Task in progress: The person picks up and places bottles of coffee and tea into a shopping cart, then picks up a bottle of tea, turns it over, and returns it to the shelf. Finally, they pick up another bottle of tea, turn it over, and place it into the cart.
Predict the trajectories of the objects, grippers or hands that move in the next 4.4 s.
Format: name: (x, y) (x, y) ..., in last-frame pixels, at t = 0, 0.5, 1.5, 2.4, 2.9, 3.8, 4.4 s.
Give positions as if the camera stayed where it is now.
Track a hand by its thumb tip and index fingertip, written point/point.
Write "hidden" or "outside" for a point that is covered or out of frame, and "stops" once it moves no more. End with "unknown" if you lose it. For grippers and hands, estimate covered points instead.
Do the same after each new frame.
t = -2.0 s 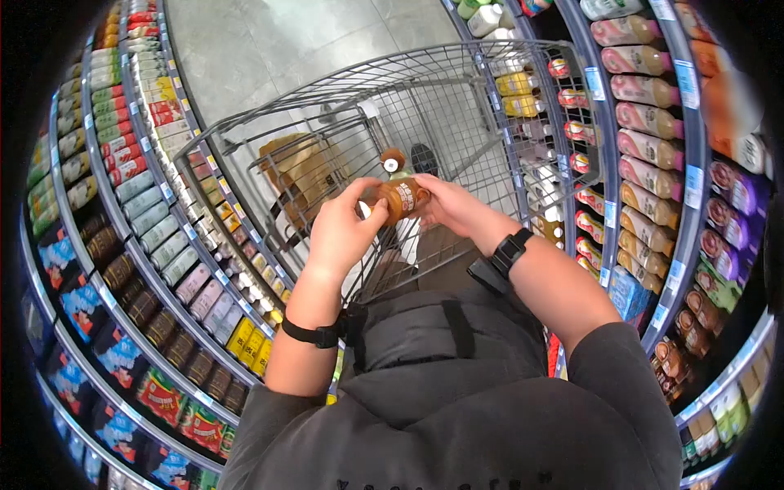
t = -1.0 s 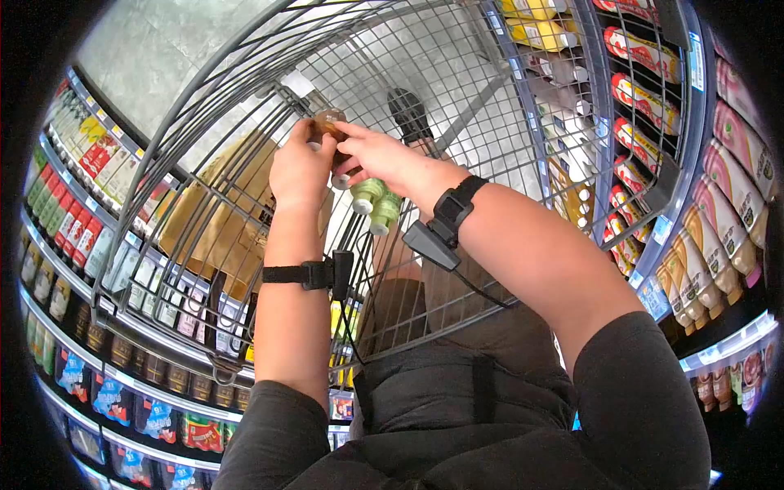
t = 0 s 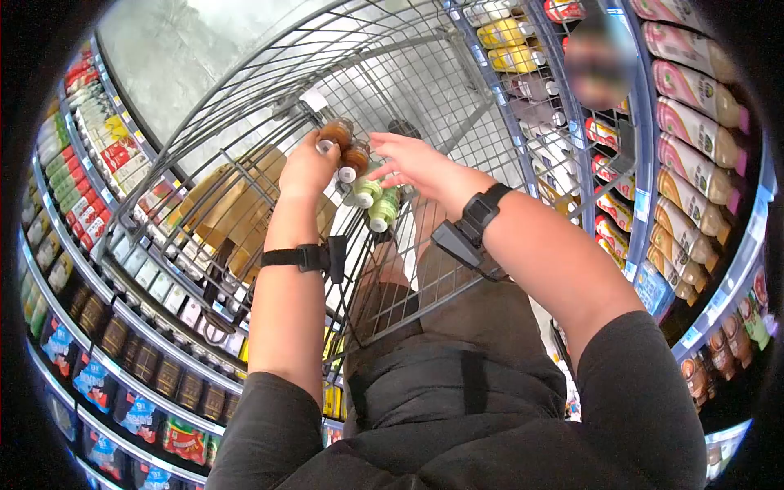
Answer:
brown coffee bottle with white cap: (695, 384) (695, 384) (695, 384) (695, 384) (695, 384) (688, 387) (677, 422)
left hand: (336, 146)/(314, 132) (247, 311)/(226, 275) outside/(267, 483) (628, 449)/(644, 440) (654, 434)/(667, 423) (694, 402)/(703, 393) (669, 439)/(680, 436)
right hand: (376, 149)/(371, 140) (421, 247)/(406, 217) (529, 416)/(526, 403) (590, 410)/(592, 401) (617, 417)/(620, 409) (672, 428)/(693, 409) (650, 436)/(676, 416)

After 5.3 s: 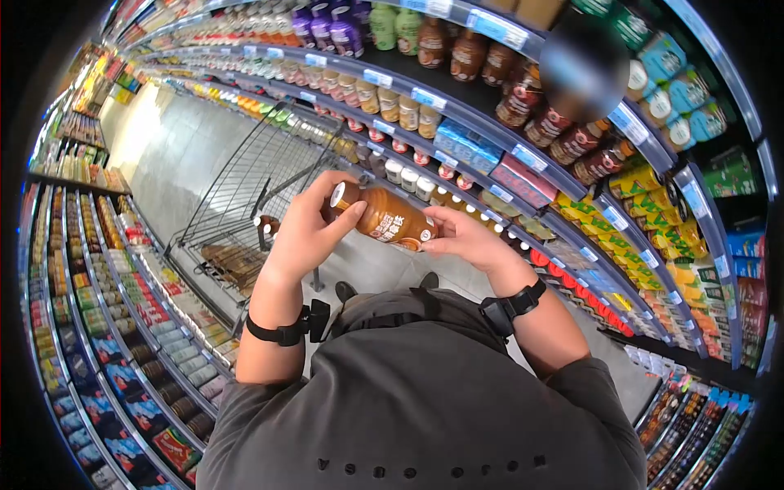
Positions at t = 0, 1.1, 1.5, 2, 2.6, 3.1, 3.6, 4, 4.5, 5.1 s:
brown coffee bottle with white cap: (386, 217) (206, 286) (212, 272) (225, 221) (247, 213) (256, 215) stops
pale green jasmine latte bottle: (293, 246) (293, 246) (293, 246) (293, 246) (293, 246) (293, 246) (293, 246) (296, 247) (255, 239) (215, 266)
left hand: (357, 208)/(352, 187) (176, 294)/(178, 292) (184, 279)/(186, 277) (208, 214)/(204, 219) (246, 210)/(243, 214) (255, 213)/(248, 215) (289, 246)/(284, 253) (294, 242)/(290, 253) (242, 240)/(242, 240) (193, 257)/(195, 250)
right hand: (424, 248)/(414, 216) (209, 275)/(218, 278) (213, 255)/(222, 261) (231, 208)/(238, 213) (244, 205)/(250, 209) (267, 200)/(272, 206) (291, 236)/(300, 240) (295, 241)/(302, 244) (259, 229)/(264, 232) (224, 279)/(232, 276)

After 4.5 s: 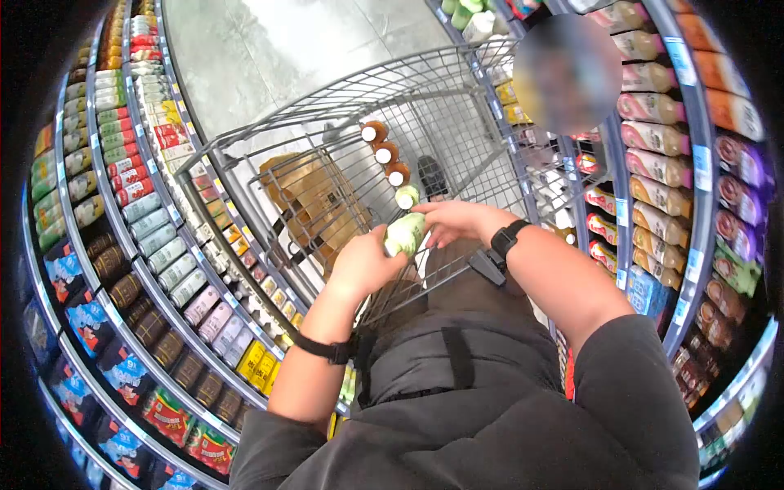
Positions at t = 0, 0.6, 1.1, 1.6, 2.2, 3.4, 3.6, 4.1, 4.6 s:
pale green jasmine latte bottle: (404, 234) (414, 404) (509, 451) (646, 410) (686, 376) (729, 286) (728, 278) (728, 276) (728, 265)
left hand: (402, 255)/(386, 233) (402, 419)/(401, 397) (532, 465)/(534, 451) (643, 429)/(660, 396) (669, 392)/(687, 368) (723, 297)/(740, 270) (724, 291)/(736, 262) (725, 287)/(733, 260) (716, 285)/(719, 269)
right hand: (423, 227)/(412, 213) (432, 422)/(423, 392) (502, 451)/(496, 434) (624, 422)/(630, 400) (666, 389)/(682, 363) (714, 281)/(720, 267) (710, 274)/(716, 262) (711, 268)/(717, 259) (715, 265)/(719, 254)

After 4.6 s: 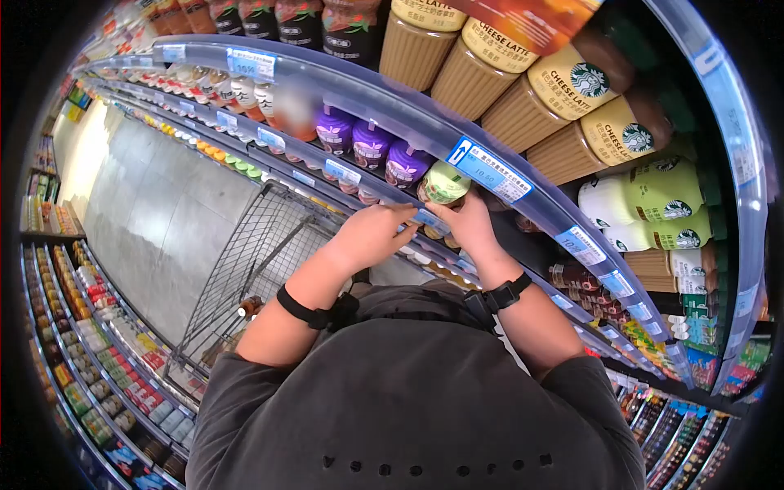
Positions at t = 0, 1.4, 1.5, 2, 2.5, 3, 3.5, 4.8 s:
left hand: (411, 231)/(415, 210) (297, 417)/(290, 404) (279, 432)/(271, 421) (243, 468)/(235, 459) (239, 451)/(233, 442) (248, 390)/(245, 383) (284, 338)/(278, 339) (291, 332)/(287, 336)
right hand: (427, 206)/(441, 185) (437, 314)/(434, 308) (414, 329)/(411, 322) (325, 389)/(320, 380) (306, 400)/(302, 390) (273, 347)/(274, 343) (294, 331)/(297, 325) (227, 341)/(228, 345)

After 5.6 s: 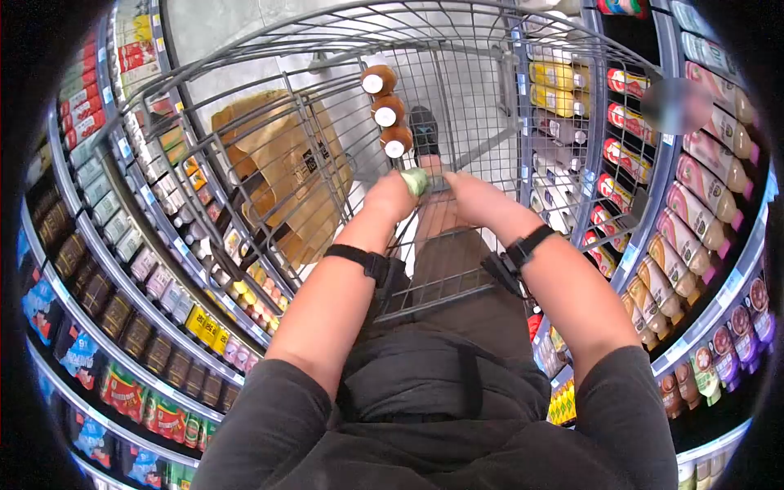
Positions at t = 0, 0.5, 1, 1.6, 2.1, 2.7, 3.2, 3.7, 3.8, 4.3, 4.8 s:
pale green jasmine latte bottle: (414, 183) (398, 266) (349, 485) outside (588, 461) (635, 431) (666, 414) (680, 398) (679, 394) (682, 381) (689, 376)
left hand: (413, 194)/(396, 181) (381, 299)/(383, 256) (323, 487)/(324, 474) outside (562, 469)/(581, 458) (615, 438)/(638, 426) (655, 417)/(678, 407) (673, 395)/(694, 386) (674, 391)/(693, 381) (674, 390)/(691, 379) (673, 396)/(684, 386)
right hand: (457, 198)/(442, 179) (418, 269)/(406, 228) (378, 487)/(371, 446) outside/(459, 485) (560, 465)/(585, 438) (617, 437)/(634, 413) (653, 412)/(671, 395) (673, 392)/(683, 381) (673, 388)/(681, 376) (678, 377)/(678, 368) (680, 373)/(683, 362)

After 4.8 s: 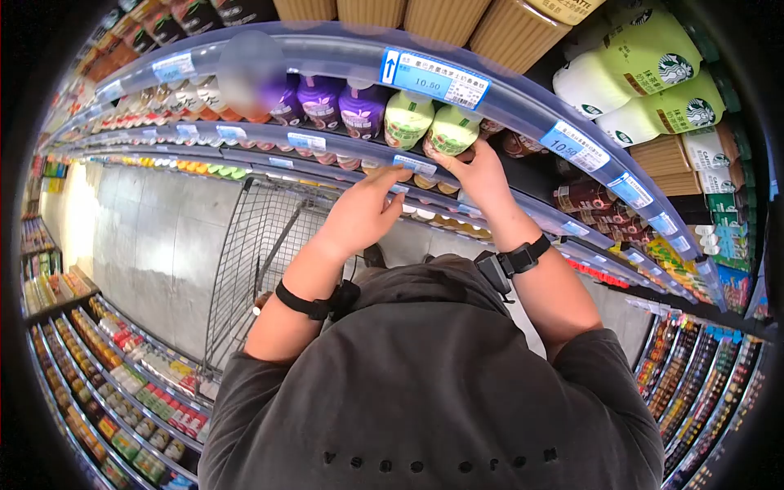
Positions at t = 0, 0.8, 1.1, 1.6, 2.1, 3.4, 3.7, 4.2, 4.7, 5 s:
brown coffee bottle with white cap: (291, 314) (291, 314) (291, 314) (291, 314) (291, 314) (291, 314) (291, 314) (303, 312) (286, 321) (276, 349)
left hand: (402, 199)/(408, 170) (386, 320)/(380, 301) (341, 364)/(336, 350) (292, 434)/(284, 424) (281, 458)/(272, 452) (296, 320)/(289, 323) (294, 311)/(286, 317) (300, 314)/(297, 313) (283, 328)/(278, 323) (267, 359)/(266, 351)
right hand: (434, 157)/(449, 140) (489, 250)/(489, 258) (485, 279)/(502, 286) (400, 357)/(428, 350) (317, 404)/(334, 406) (305, 302)/(311, 304) (306, 298)/(305, 299) (312, 315)/(303, 303) (299, 326)/(284, 315) (295, 350)/(283, 338)

